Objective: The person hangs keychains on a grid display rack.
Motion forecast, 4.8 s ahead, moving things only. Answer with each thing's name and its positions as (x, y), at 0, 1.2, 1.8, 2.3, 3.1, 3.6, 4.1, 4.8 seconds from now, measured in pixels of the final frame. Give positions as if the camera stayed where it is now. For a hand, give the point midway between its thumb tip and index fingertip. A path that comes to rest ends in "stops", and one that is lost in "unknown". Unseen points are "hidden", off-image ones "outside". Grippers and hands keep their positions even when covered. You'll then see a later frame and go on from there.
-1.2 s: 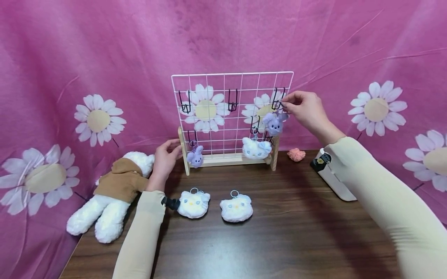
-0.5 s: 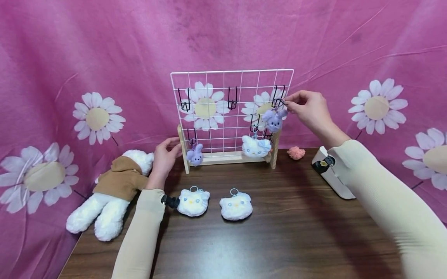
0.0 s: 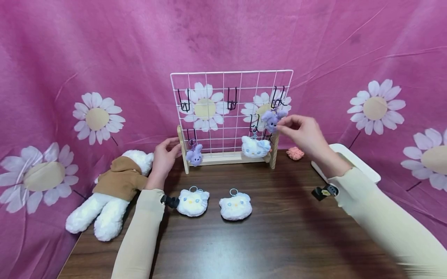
white plush cat keychain: (235, 207) (235, 207) (235, 208) (235, 208) (235, 208) (235, 208) (234, 192) (239, 157)
right hand: (283, 126) (236, 188) (237, 195) (238, 196) (235, 190) (235, 187) (238, 176) (242, 135)

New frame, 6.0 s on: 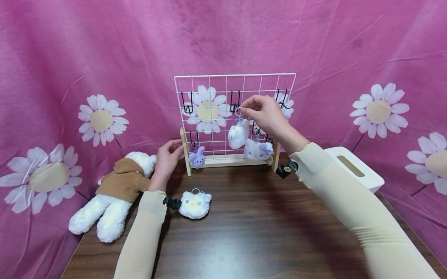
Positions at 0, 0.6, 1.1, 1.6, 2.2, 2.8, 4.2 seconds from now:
white plush cat keychain: (238, 136) (233, 133) (230, 129) stops
right hand: (246, 108) (243, 105) (243, 104) (243, 110) (219, 144) (197, 176) (201, 194)

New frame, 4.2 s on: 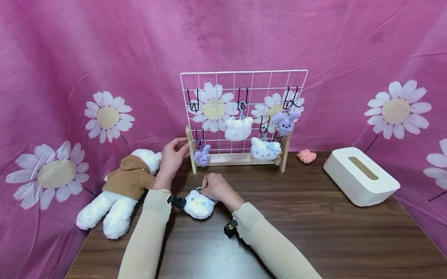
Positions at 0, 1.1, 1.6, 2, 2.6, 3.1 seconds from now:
white plush cat keychain: (199, 205) (200, 181) (198, 169) (195, 156) (193, 138) (196, 135)
right hand: (207, 192) (199, 168) (198, 146) (195, 129) (193, 112) (196, 108)

